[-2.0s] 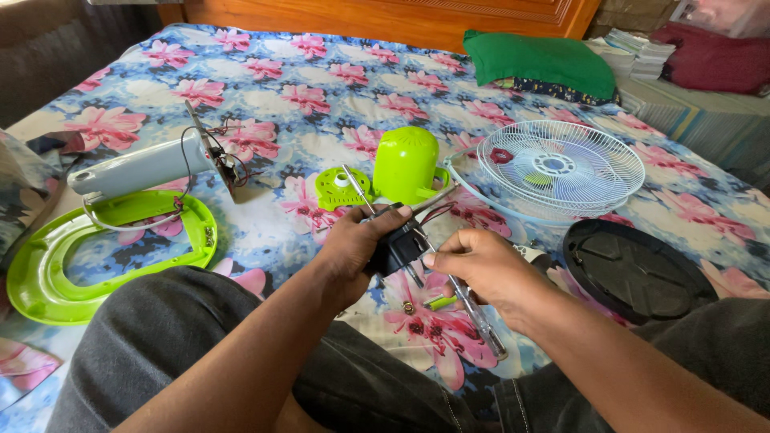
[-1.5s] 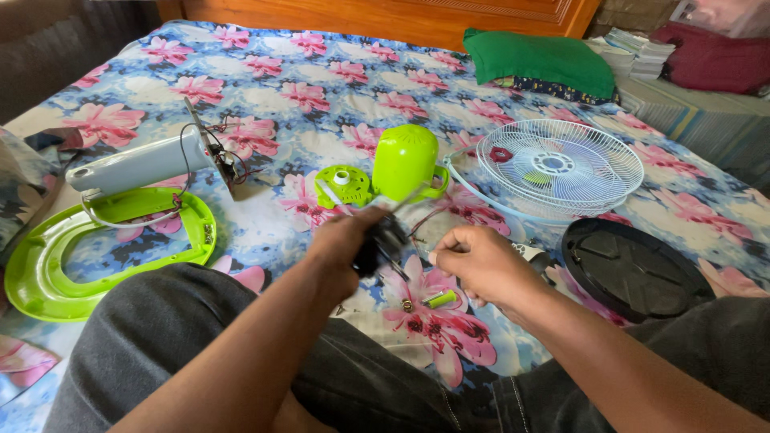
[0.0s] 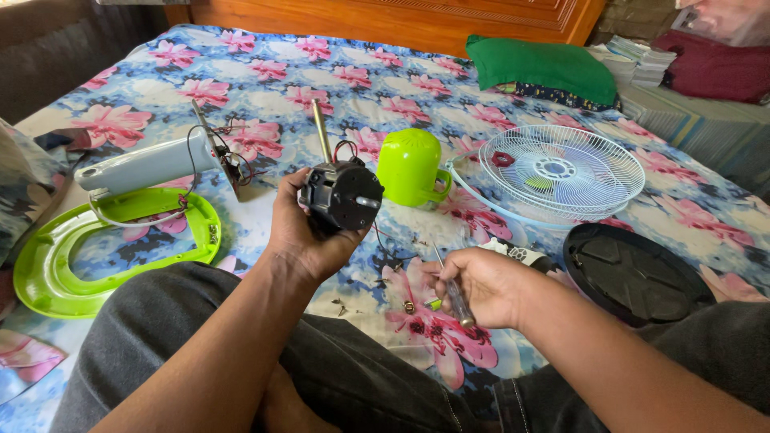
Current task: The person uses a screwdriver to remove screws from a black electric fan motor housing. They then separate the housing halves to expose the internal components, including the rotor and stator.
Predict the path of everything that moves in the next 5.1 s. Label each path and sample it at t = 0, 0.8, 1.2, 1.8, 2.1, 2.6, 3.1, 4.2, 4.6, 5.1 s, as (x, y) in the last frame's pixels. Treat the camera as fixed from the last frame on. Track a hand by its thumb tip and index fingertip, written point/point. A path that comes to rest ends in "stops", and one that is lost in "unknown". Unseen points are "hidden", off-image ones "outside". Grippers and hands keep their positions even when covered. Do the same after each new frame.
black fan motor with wires: (343, 198) (372, 197) (404, 220) (422, 250) (449, 262) (435, 249) (441, 238) (386, 212) (387, 219) (386, 224)
clear-handled screwdriver: (452, 290) (433, 243) (449, 256) (466, 235) (473, 221) (474, 237) (481, 223) (460, 204) (449, 208) (460, 221)
left hand: (306, 169)/(342, 159) (330, 179)/(368, 176) (366, 173)/(410, 187) (356, 190)/(355, 200) (463, 290)/(458, 240) (331, 196)/(336, 196) (267, 172)/(232, 162) (361, 175)/(404, 205) (364, 177)/(399, 204) (373, 181)/(399, 208)
right hand: (439, 273)/(416, 272) (445, 207)/(420, 243) (442, 209)/(411, 234) (439, 231)/(441, 251) (456, 233)/(443, 241) (449, 229)/(456, 251) (448, 226)/(464, 246) (475, 218)/(464, 228) (460, 213)/(461, 235) (470, 217)/(446, 242)

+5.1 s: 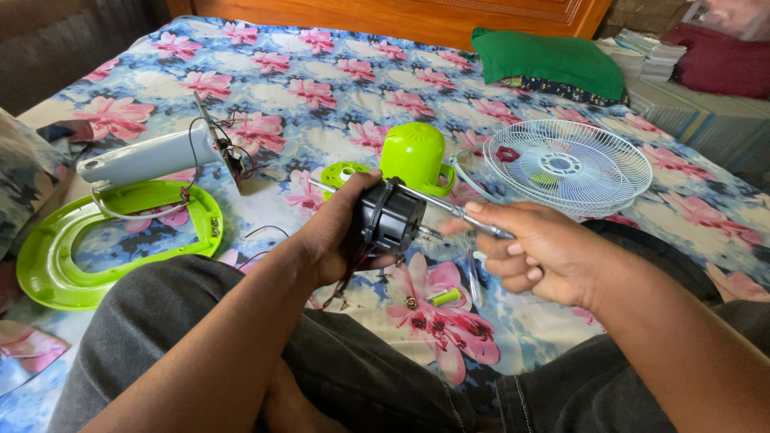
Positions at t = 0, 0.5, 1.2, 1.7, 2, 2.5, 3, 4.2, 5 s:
black fan motor with wires: (389, 218) (382, 219) (381, 223) (381, 227) (385, 233) (384, 230) (383, 222) (383, 233) (381, 238)
clear-handled screwdriver: (463, 215) (448, 218) (450, 225) (444, 223) (458, 259) (463, 239) (464, 231) (476, 255) (450, 259)
left hand: (376, 174)/(401, 202) (377, 172)/(396, 210) (376, 175)/(396, 213) (377, 179)/(388, 215) (386, 191)/(394, 221) (385, 185)/(394, 215) (377, 175)/(390, 206) (383, 189)/(391, 216) (389, 198)/(390, 227)
right hand: (474, 212)/(449, 237) (458, 226)/(443, 239) (447, 241)/(435, 212) (464, 231)/(440, 219) (442, 245)/(415, 252) (480, 214)/(428, 231) (482, 204)/(442, 214) (461, 225)/(416, 235) (455, 261)/(443, 271)

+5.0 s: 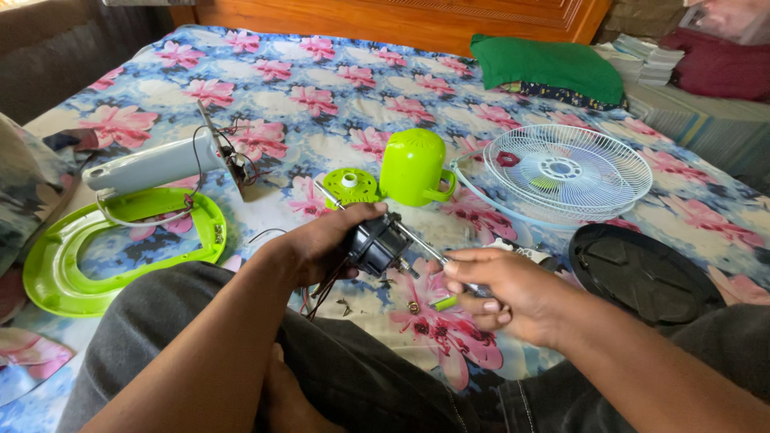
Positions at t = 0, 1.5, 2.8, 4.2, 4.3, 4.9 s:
black fan motor with wires: (378, 244) (382, 240) (381, 226) (379, 239) stops
clear-handled screwdriver: (446, 263) (466, 261) (440, 234) (443, 248) stops
left hand: (385, 205)/(387, 233) (382, 201)/(387, 226) (364, 180)/(382, 211) (372, 195)/(382, 228) stops
right hand: (452, 266)/(440, 276) (451, 243)/(413, 248) (450, 249)/(435, 234) (457, 263)/(432, 263) (444, 267)/(422, 255) (442, 261)/(429, 230)

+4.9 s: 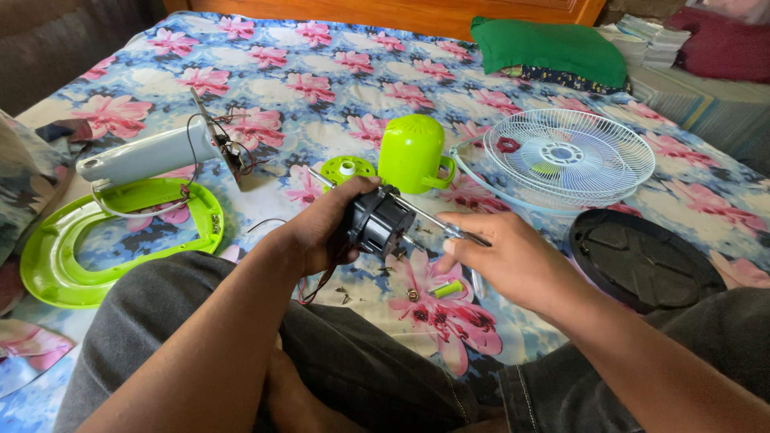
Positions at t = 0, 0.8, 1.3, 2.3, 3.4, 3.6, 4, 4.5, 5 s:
black fan motor with wires: (379, 223) (380, 220) (379, 219) (380, 219) (382, 222) (380, 221) (382, 226) (391, 237) (400, 249)
clear-handled screwdriver: (450, 230) (457, 239) (457, 238) (462, 241) (453, 246) (441, 233) (453, 241) (475, 274) (470, 296)
left hand: (374, 177)/(380, 211) (375, 177)/(385, 210) (374, 179)/(385, 211) (375, 178)/(385, 203) (376, 180)/(386, 211) (376, 179)/(382, 209) (382, 185)/(385, 213) (397, 202)/(397, 221) (409, 211)/(412, 225)
right hand: (444, 246)/(430, 214) (463, 232)/(428, 231) (462, 228)/(428, 229) (456, 224)/(419, 229) (453, 236)/(424, 233) (450, 234)/(430, 239) (437, 252)/(424, 233) (444, 258)/(452, 270) (441, 261)/(449, 272)

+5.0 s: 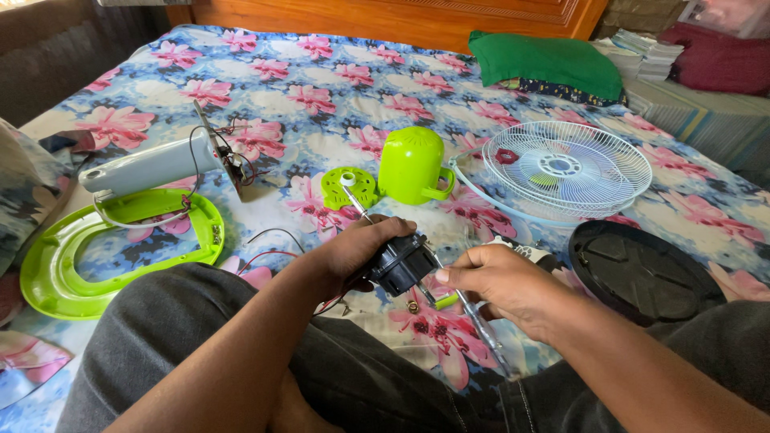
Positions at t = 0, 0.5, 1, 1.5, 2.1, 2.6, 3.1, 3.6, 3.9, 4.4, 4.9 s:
black fan motor with wires: (401, 263) (402, 261) (386, 246) (359, 225) (355, 219) (407, 241) (406, 242) (403, 240) (358, 213) (356, 215) (365, 214)
clear-handled screwdriver: (470, 312) (493, 302) (490, 285) (470, 293) (483, 267) (474, 302) (466, 298) (462, 298) (457, 302) (423, 276) (413, 274)
left hand: (410, 226)/(413, 240) (411, 222)/(413, 246) (387, 207)/(390, 230) (349, 185)/(358, 207) (344, 182)/(362, 208) (397, 200)/(419, 227) (398, 199)/(422, 229) (388, 197)/(414, 225) (331, 185)/(366, 200) (329, 187)/(358, 200) (338, 187)/(364, 201)
right hand: (442, 276)/(449, 286) (442, 254)/(446, 258) (448, 280)/(451, 285) (460, 313)/(456, 315) (446, 247)/(443, 250) (420, 238)/(428, 257) (425, 238)/(433, 246) (426, 233)/(430, 244) (443, 267)/(431, 263) (416, 272)/(410, 242) (408, 277)/(398, 247)

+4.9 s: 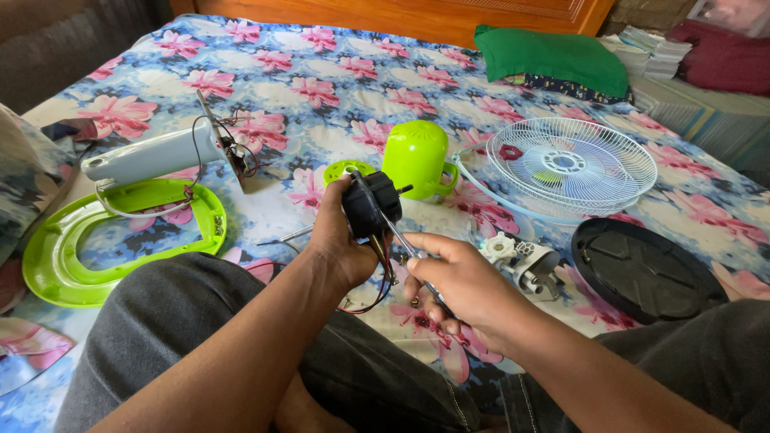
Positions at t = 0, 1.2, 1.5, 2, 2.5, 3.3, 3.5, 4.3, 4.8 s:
black fan motor with wires: (371, 204) (368, 211) (373, 203) (386, 203) (387, 195) (401, 202) (402, 203) (400, 192) (415, 197)
clear-handled screwdriver: (419, 265) (408, 255) (412, 257) (435, 271) (439, 250) (440, 241) (448, 245) (453, 246) (438, 245)
left hand: (344, 177)/(370, 192) (334, 191)/(372, 202) (345, 177)/(368, 189) (362, 180)/(362, 194) (360, 170)/(385, 183) (376, 177)/(374, 188) (378, 177)/(379, 186) (398, 179)/(375, 169) (410, 186)/(389, 183)
right hand: (414, 268)/(403, 238) (410, 270)/(395, 242) (416, 271)/(404, 241) (416, 263)/(406, 245) (434, 252)/(414, 242) (430, 242)/(420, 228) (436, 237)/(421, 226) (442, 231)/(424, 224) (428, 222)/(422, 221)

